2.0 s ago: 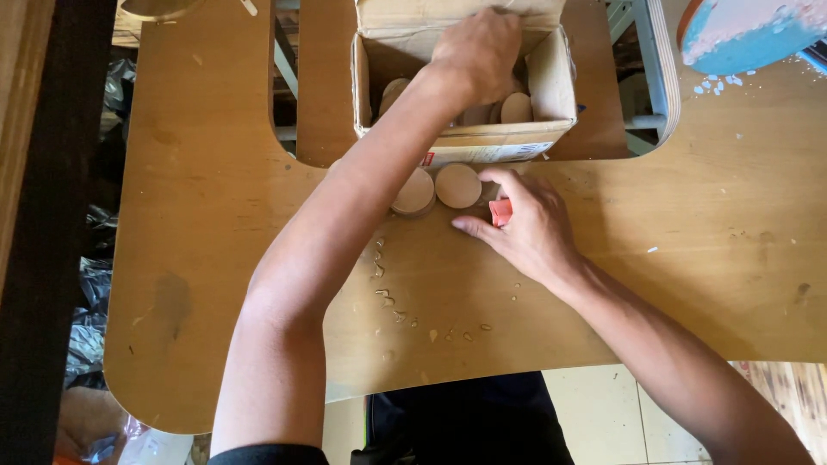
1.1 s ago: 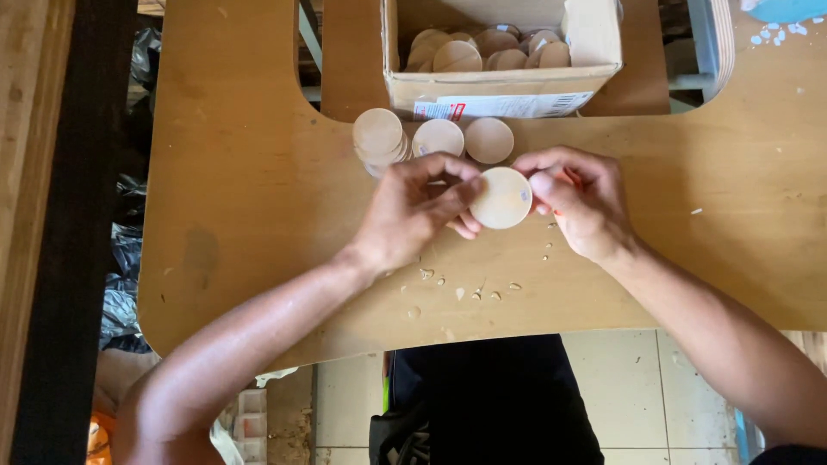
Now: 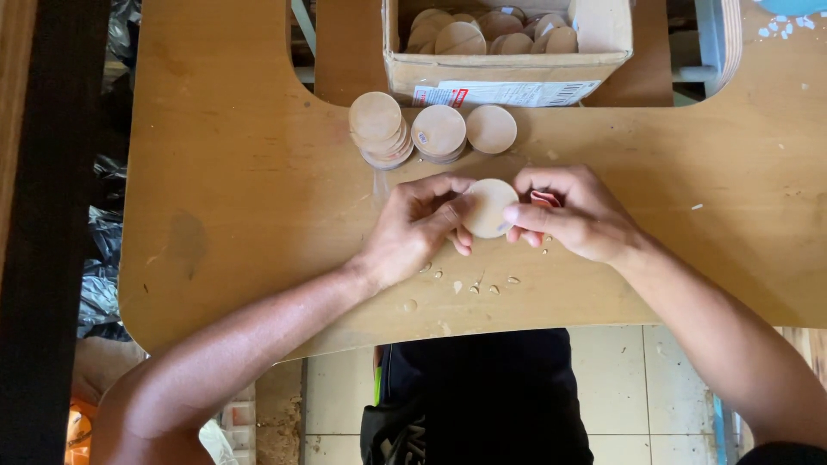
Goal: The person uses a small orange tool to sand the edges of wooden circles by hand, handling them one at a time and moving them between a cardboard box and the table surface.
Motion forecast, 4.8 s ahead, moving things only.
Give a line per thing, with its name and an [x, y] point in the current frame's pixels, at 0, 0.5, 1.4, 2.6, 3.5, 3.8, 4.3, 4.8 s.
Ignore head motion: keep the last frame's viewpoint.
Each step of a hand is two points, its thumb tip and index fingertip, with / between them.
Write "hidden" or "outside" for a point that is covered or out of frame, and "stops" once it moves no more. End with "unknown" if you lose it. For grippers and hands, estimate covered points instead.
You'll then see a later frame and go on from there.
round wooden disc: [490, 208] [491, 175] [481, 189] [481, 190] [487, 198] [487, 196] [483, 199] [486, 192]
small orange sanding tool: [544, 201] [540, 188] [549, 163] [515, 183] [496, 193] [495, 198] [506, 193] [491, 209]
left hand: [468, 200]/[482, 196] [482, 202]/[484, 209] [467, 194]/[471, 209] [463, 188]/[470, 211] [469, 202]/[479, 221] stops
right hand: [508, 215]/[513, 223] [508, 184]/[511, 196] [558, 166]/[552, 147] [512, 186]/[496, 189] [496, 193]/[495, 184] [493, 194]/[492, 187] [487, 180]/[489, 177] [476, 200]/[476, 198]

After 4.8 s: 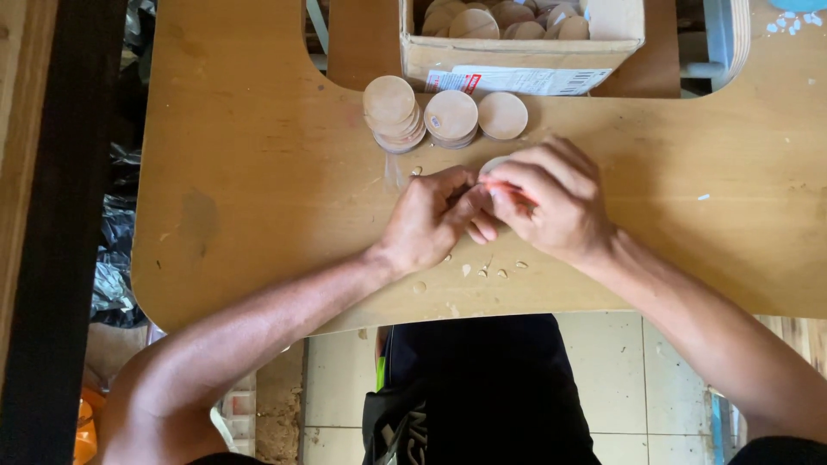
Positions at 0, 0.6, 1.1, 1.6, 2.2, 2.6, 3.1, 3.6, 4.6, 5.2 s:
small orange sanding tool: [504, 189] [502, 189] [500, 188] [517, 175] [499, 191] [500, 190] [504, 189] [521, 171] [528, 172] [534, 165]
left hand: [487, 193]/[496, 203] [481, 193]/[489, 200] [482, 193]/[492, 200] [479, 189]/[492, 195] [488, 188]/[499, 192] [486, 191]/[493, 186] [484, 191]/[488, 187] [485, 196]/[488, 196] [481, 193]/[486, 188] [473, 185]/[480, 187]
right hand: [489, 179]/[489, 178] [498, 180]/[496, 178] [486, 179]/[486, 179] [502, 159]/[502, 159] [494, 180]/[490, 182] [497, 176]/[495, 175] [494, 180]/[496, 177] [506, 156]/[507, 154] [511, 155]/[508, 156] [518, 152]/[517, 149]

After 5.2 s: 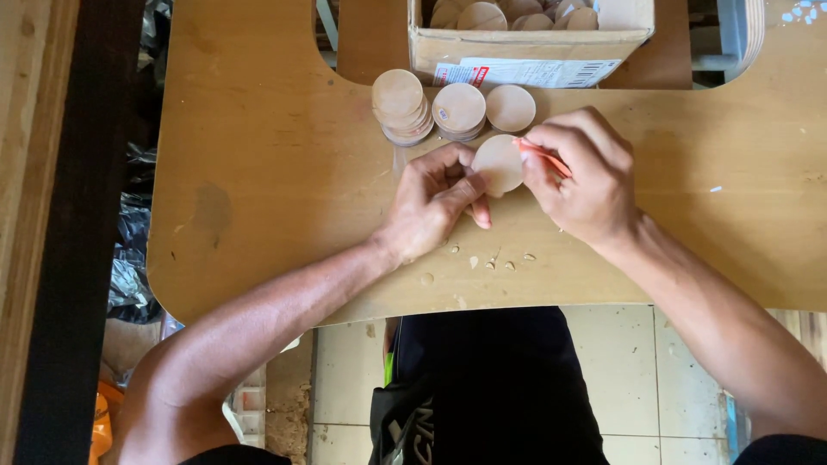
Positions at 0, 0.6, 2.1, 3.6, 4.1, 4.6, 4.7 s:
round wooden disc: [500, 164] [500, 169] [496, 156] [502, 156] [501, 156] [500, 152] [495, 148]
small orange sanding tool: [543, 155] [529, 176] [529, 173] [508, 187] [511, 193] [511, 189] [527, 168]
right hand: [526, 143]/[526, 139] [518, 168]/[516, 166] [517, 158]/[520, 158] [503, 183]/[512, 183] [508, 174]/[520, 176] [511, 169]/[516, 172] [532, 144]/[535, 147]

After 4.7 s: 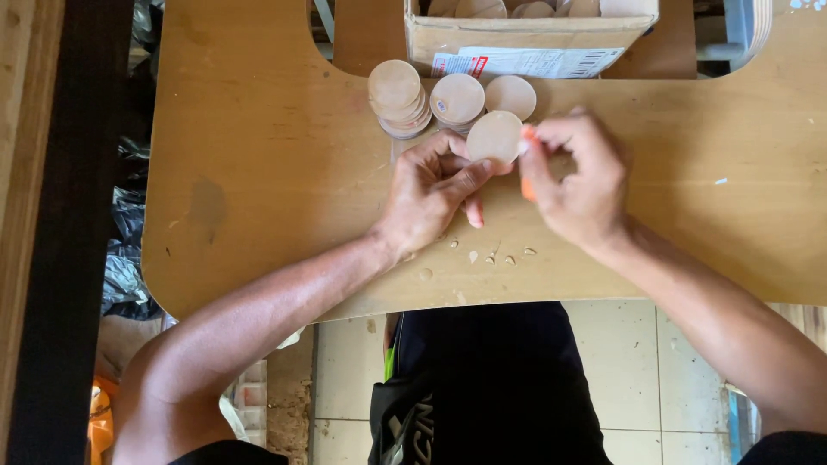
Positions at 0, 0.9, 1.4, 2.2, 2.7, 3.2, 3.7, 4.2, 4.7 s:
round wooden disc: [495, 139] [496, 159] [492, 168] [491, 170] [501, 180] [503, 184] [502, 189] stops
small orange sanding tool: [527, 160] [523, 181] [514, 179] [522, 174] [521, 171] [515, 168] [524, 180] [519, 182] [517, 187]
left hand: [490, 164]/[485, 162] [480, 173]/[487, 175] [472, 170]/[481, 178] [470, 171]/[483, 176] [482, 181]/[493, 189] [493, 187]/[505, 187] [496, 196]/[506, 191] [496, 194]/[507, 192] [502, 198]/[508, 204]
right hand: [532, 135]/[535, 138] [514, 170]/[510, 172] [516, 175]/[513, 175] [520, 170]/[518, 171] [521, 170]/[518, 165] [507, 162]/[508, 159] [505, 164]/[502, 165] [504, 167]/[502, 166] [505, 175]/[502, 179]

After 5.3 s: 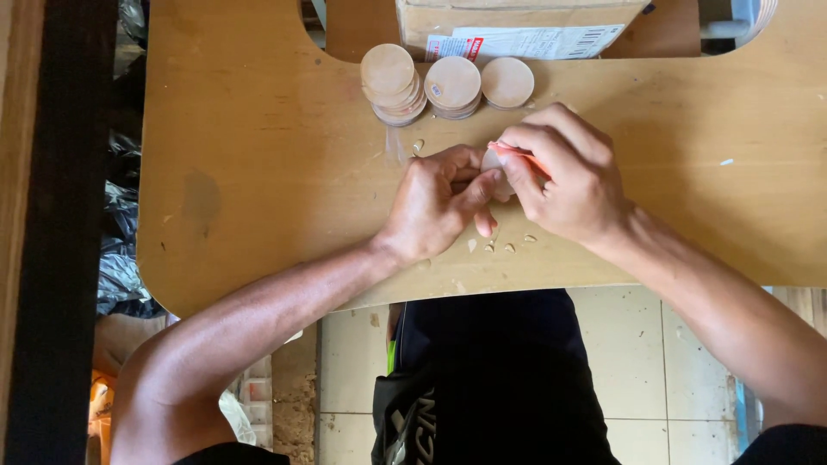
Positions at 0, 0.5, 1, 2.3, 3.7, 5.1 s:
round wooden disc: [500, 171] [497, 168] [498, 159] [493, 133] [482, 128] [487, 142]
small orange sanding tool: [521, 155] [527, 158] [528, 150] [557, 143] [522, 160] [535, 147]
left hand: [496, 179]/[503, 177] [495, 179]/[497, 180] [491, 172]/[495, 176] [479, 137]/[483, 154] [478, 143]/[477, 151] [472, 152]/[479, 161]
right hand: [505, 146]/[501, 144] [511, 141]/[509, 141] [517, 133]/[519, 133] [546, 133]/[550, 121] [508, 145]/[504, 147] [519, 136]/[514, 136]

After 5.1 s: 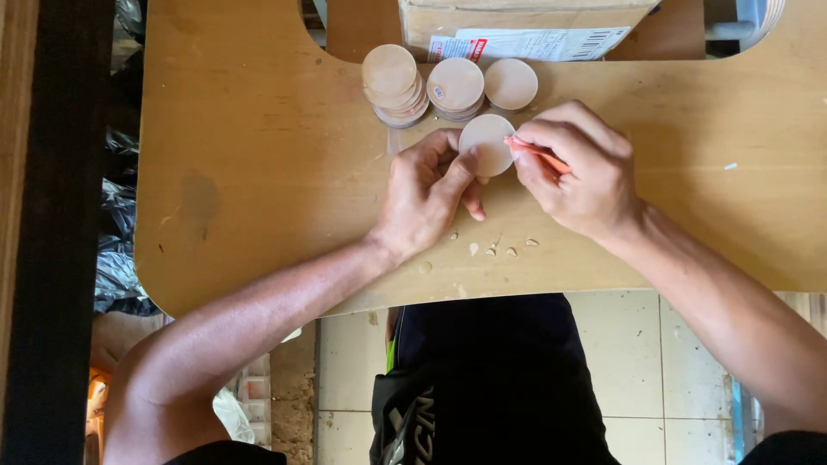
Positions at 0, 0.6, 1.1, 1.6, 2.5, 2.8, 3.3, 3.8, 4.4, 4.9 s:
round wooden disc: [488, 145] [486, 151] [491, 161] [491, 162] [489, 155] [502, 166] [495, 143] [529, 99] [509, 82] [512, 82]
small orange sanding tool: [538, 151] [522, 148] [529, 142] [523, 155] [510, 166] [521, 142] [572, 158] [580, 117] [555, 99] [552, 105]
left hand: [473, 155]/[480, 164] [469, 154]/[478, 162] [474, 161]/[481, 169] [476, 161]/[483, 169] [472, 156]/[483, 165] [478, 166]/[490, 176] [479, 143]/[474, 165] [485, 150]/[493, 170] [495, 176]/[495, 190] [449, 14]/[462, 22]
right hand: [521, 139]/[517, 139] [516, 139]/[511, 141] [526, 134]/[524, 137] [514, 146]/[510, 143] [504, 163]/[500, 157] [519, 139]/[510, 132] [523, 171]/[547, 112] [518, 128]/[549, 78] [501, 118]/[528, 59] [510, 113]/[522, 72]

